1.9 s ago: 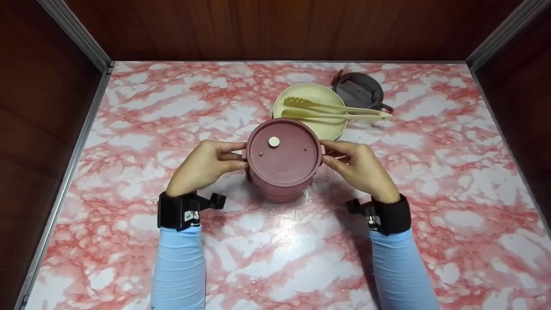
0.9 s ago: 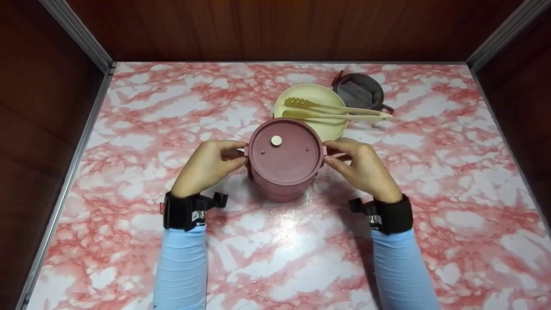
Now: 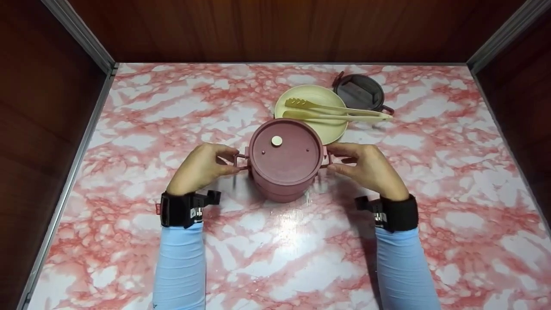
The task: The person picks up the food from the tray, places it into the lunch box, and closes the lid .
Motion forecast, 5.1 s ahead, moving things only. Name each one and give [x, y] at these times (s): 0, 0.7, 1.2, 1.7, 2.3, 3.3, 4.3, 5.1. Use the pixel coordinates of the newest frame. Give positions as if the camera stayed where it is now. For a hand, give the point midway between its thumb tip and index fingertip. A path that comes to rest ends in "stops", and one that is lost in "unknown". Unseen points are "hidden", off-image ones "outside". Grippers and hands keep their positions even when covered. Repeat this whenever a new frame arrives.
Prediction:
left hand: [246, 159] [253, 168] [249, 157] [262, 147] [261, 155] [264, 152] [260, 147] [265, 152]
right hand: [330, 156] [326, 163] [327, 156] [323, 147] [320, 152] [318, 147] [320, 140] [330, 139]

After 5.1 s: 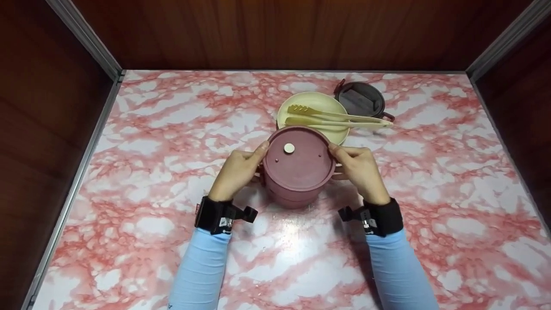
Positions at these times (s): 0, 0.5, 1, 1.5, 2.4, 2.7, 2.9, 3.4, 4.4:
pink stacked lunch box: [298, 165] [301, 165] [299, 164] [300, 162] [294, 170] [295, 175] stops
dark transparent lid with handle: [361, 101] [361, 101] [358, 99] [368, 77] [324, 139] [310, 149] [305, 153] stops
right hand: [331, 145] [363, 107] [367, 96] [378, 66] [338, 123] [317, 133] [311, 137] [304, 145] [305, 139]

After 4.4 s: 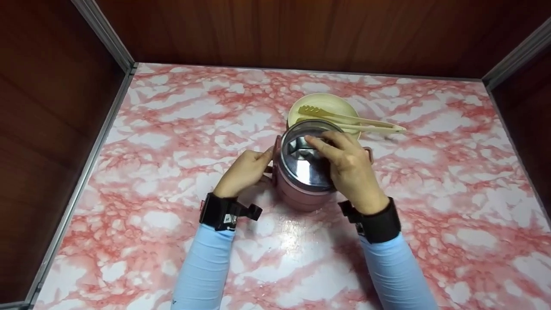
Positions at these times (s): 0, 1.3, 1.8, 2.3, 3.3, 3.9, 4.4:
left hand: [273, 157] [274, 158] [274, 134] [287, 144] stops
right hand: [318, 141] [317, 146] [331, 139] [355, 146] [350, 151] stops

